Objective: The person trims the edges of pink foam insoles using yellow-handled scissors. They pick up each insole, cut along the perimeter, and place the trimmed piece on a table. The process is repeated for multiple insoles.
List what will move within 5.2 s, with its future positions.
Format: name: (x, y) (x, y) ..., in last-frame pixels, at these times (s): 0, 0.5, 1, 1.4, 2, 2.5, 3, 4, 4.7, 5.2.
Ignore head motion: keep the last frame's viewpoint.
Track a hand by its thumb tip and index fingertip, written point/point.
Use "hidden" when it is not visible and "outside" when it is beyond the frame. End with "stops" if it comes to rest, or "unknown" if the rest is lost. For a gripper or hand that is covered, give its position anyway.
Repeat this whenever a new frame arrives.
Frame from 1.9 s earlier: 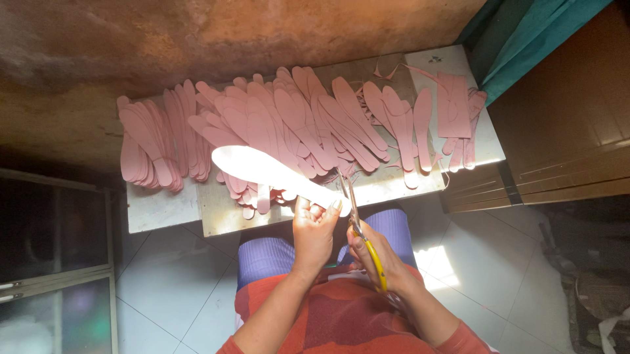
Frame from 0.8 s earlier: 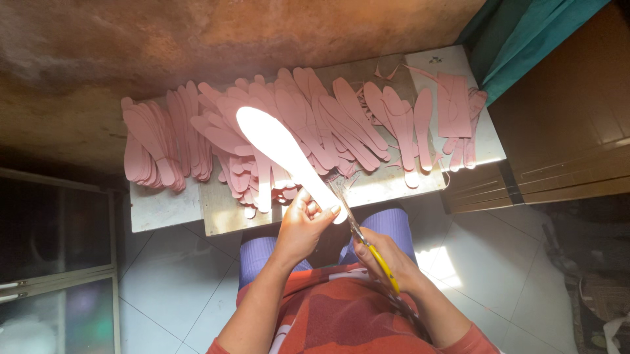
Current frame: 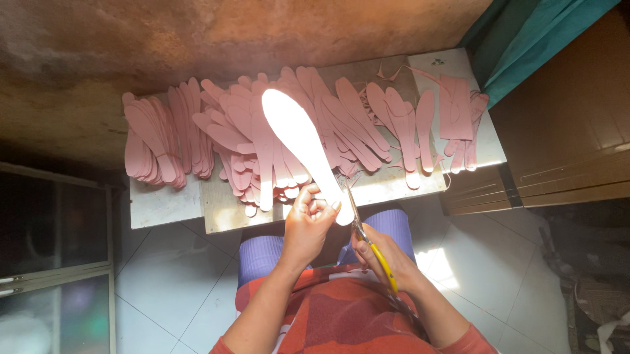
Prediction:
yellow-handled scissors: (362, 236) (362, 237) (364, 236) (378, 218) (388, 211) (381, 208) (393, 173) (425, 170) (355, 240) (351, 236)
pink foam insole: (306, 152) (306, 155) (314, 159) (321, 163) (315, 168) (314, 181) (272, 131) stops
pink foam insole: (408, 137) (408, 137) (408, 137) (408, 137) (408, 137) (408, 137) (408, 137) (351, 153) (316, 250) (298, 252)
left hand: (339, 205)/(330, 191) (336, 203)/(327, 190) (340, 209)/(334, 195) (344, 213)/(339, 201) (336, 202)/(339, 199) (304, 175)/(309, 181) (268, 143)/(240, 123) (361, 219)/(352, 186) (325, 199)/(322, 184) (321, 216)/(323, 203)
right hand: (356, 240)/(357, 248) (356, 241)/(362, 253) (357, 238)/(358, 248) (363, 219)/(360, 233) (357, 225)/(367, 216) (348, 228)/(362, 215) (372, 164)/(385, 166) (401, 174)/(412, 168) (346, 249)/(342, 239) (345, 241)/(336, 245)

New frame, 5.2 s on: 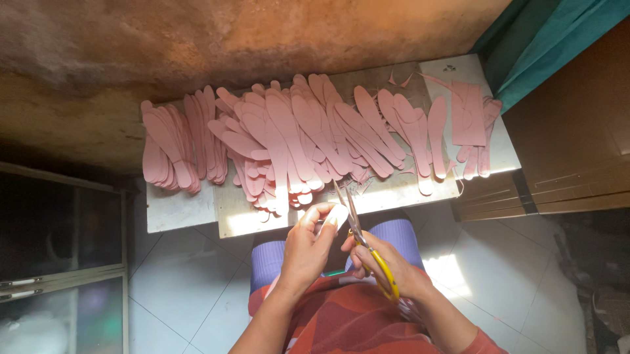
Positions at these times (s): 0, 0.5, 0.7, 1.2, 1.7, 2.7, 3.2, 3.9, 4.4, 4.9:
yellow-handled scissors: (362, 242) (365, 237) (364, 228) (369, 235) (372, 238) (371, 237) (372, 216) (372, 224) stops
pink foam insole: (310, 258) (325, 262) (333, 240) (365, 263) (369, 267) (368, 267) (379, 269) (369, 271) stops
left hand: (334, 221)/(335, 208) (337, 202)/(336, 193) (326, 181)/(325, 174) (342, 193)/(336, 184) (345, 197)/(339, 189) (345, 196)/(339, 188) (355, 194)/(350, 187) (352, 197)/(347, 188) stops
right hand: (357, 247)/(347, 251) (358, 239)/(349, 245) (356, 232)/(351, 241) (360, 248)/(351, 220) (361, 256)/(353, 227) (358, 256)/(353, 232) (358, 243)/(353, 214) (363, 234)/(349, 221) (360, 244)/(350, 221) (370, 235)/(352, 224)

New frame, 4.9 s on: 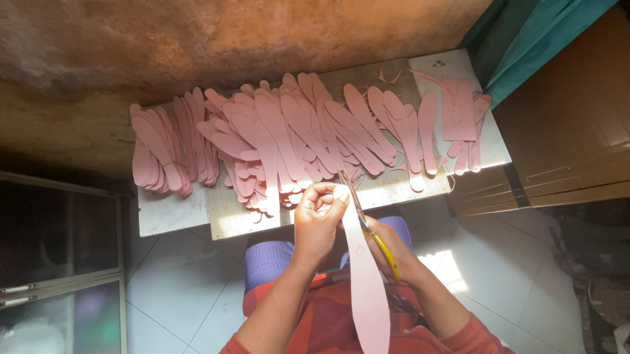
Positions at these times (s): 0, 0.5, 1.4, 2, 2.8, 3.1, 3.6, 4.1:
yellow-handled scissors: (366, 226) (364, 226) (359, 231) (360, 236) stops
pink foam insole: (364, 271) (361, 271) (290, 250) (292, 256) (291, 257) (289, 256) stops
left hand: (344, 198)/(337, 189) (341, 197)/(336, 189) (339, 205)/(336, 203) (340, 209)/(338, 206) (341, 210)/(339, 208) (339, 211)/(338, 210) (342, 219)/(339, 218) (340, 221)/(337, 219)
right hand: (362, 233)/(345, 222) (360, 234)/(346, 221) (354, 239)/(346, 241) (352, 244)/(346, 243) (353, 243)/(356, 254) (356, 244)/(358, 253) (358, 249)/(354, 250) (356, 249)/(365, 256)

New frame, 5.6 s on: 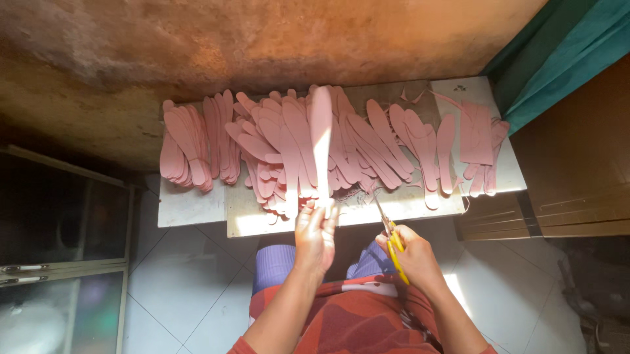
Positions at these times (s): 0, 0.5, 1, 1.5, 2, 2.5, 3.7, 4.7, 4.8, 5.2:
yellow-handled scissors: (391, 236) (367, 243) (361, 245) (376, 234) (388, 230) (412, 198) (432, 174) (359, 245) (361, 241) (358, 237)
pink foam insole: (322, 146) (285, 199) (265, 211) (278, 202) (306, 196) (303, 142) stops
pink foam insole: (387, 135) (387, 135) (387, 135) (387, 135) (387, 135) (387, 135) (384, 140) (311, 263) (313, 268) (318, 259)
left hand: (319, 200)/(317, 194) (337, 213)/(329, 204) (323, 212)/(319, 212) (338, 214)/(329, 206) (352, 223)/(345, 217) (290, 195)/(261, 172) (338, 260)/(337, 239) (329, 216)/(330, 205) (330, 216)/(330, 205) (322, 203)/(322, 187)
right hand: (378, 237)/(383, 240) (368, 247)/(348, 250) (355, 250)/(346, 253) (363, 234)/(355, 239) (372, 232)/(370, 239) (388, 193)/(398, 195) (405, 158)/(419, 162) (359, 252)/(344, 253) (360, 250)/(345, 252) (353, 246)/(343, 246)

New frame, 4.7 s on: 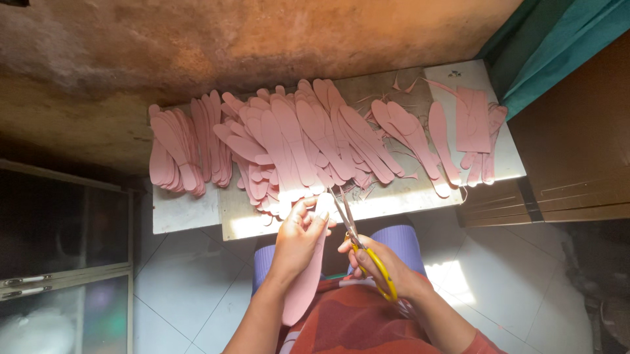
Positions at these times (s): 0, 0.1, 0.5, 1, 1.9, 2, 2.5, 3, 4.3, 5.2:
yellow-handled scissors: (356, 242) (358, 238) (355, 234) (357, 235) (357, 233) (358, 233) (363, 230) (372, 231) (378, 238) (389, 193)
pink foam insole: (308, 263) (311, 268) (315, 258) (322, 275) (329, 274) (329, 274) (327, 273) (334, 277) (314, 287) (288, 241)
left hand: (325, 215)/(325, 203) (325, 214)/(326, 203) (317, 202)/(316, 185) (338, 215)/(340, 199) (340, 211)/(341, 197) (340, 212)/(340, 198) (345, 212)/(347, 196) (359, 219)/(364, 206) (354, 238)/(357, 225) (336, 211)/(340, 196)
right hand: (356, 249)/(342, 250) (357, 247)/(343, 249) (350, 243)/(341, 243) (353, 241)/(345, 239) (350, 238)/(343, 234) (351, 239)/(344, 237) (359, 235)/(355, 247) (371, 236)/(357, 242) (381, 247)/(377, 257) (367, 204)/(372, 202)

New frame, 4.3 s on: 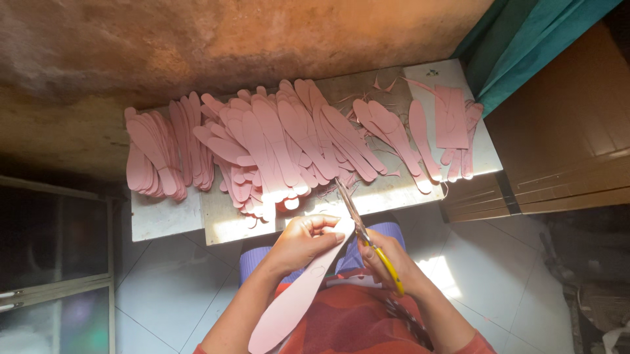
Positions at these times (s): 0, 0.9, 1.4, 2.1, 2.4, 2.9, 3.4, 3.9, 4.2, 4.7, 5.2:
yellow-handled scissors: (364, 236) (374, 191) (349, 234) (350, 235) (351, 234) (352, 236) (352, 238) (353, 236) (357, 235) (358, 239) (355, 240)
pink foam insole: (301, 288) (274, 244) (269, 251) (270, 255) (274, 261) (270, 255) (263, 242) (263, 229) (268, 228) (267, 217) (270, 195)
left hand: (340, 237)/(343, 224) (321, 210)/(325, 196) (317, 210)/(318, 204) (318, 214)/(323, 211) (320, 215)/(323, 209) (319, 213)/(322, 207) (317, 213)/(319, 208) (336, 209)/(328, 204) (343, 211)/(343, 217) (338, 213)/(336, 207) (335, 211)/(322, 204)
right hand: (367, 245)/(364, 255) (352, 203)/(357, 200) (350, 244)/(332, 241) (350, 245)/(332, 237) (349, 246)/(332, 234) (348, 245)/(340, 250) (349, 248)/(349, 256) (351, 251)/(341, 247) (360, 253)/(339, 233) (362, 254)/(351, 254) (355, 254)/(348, 253)

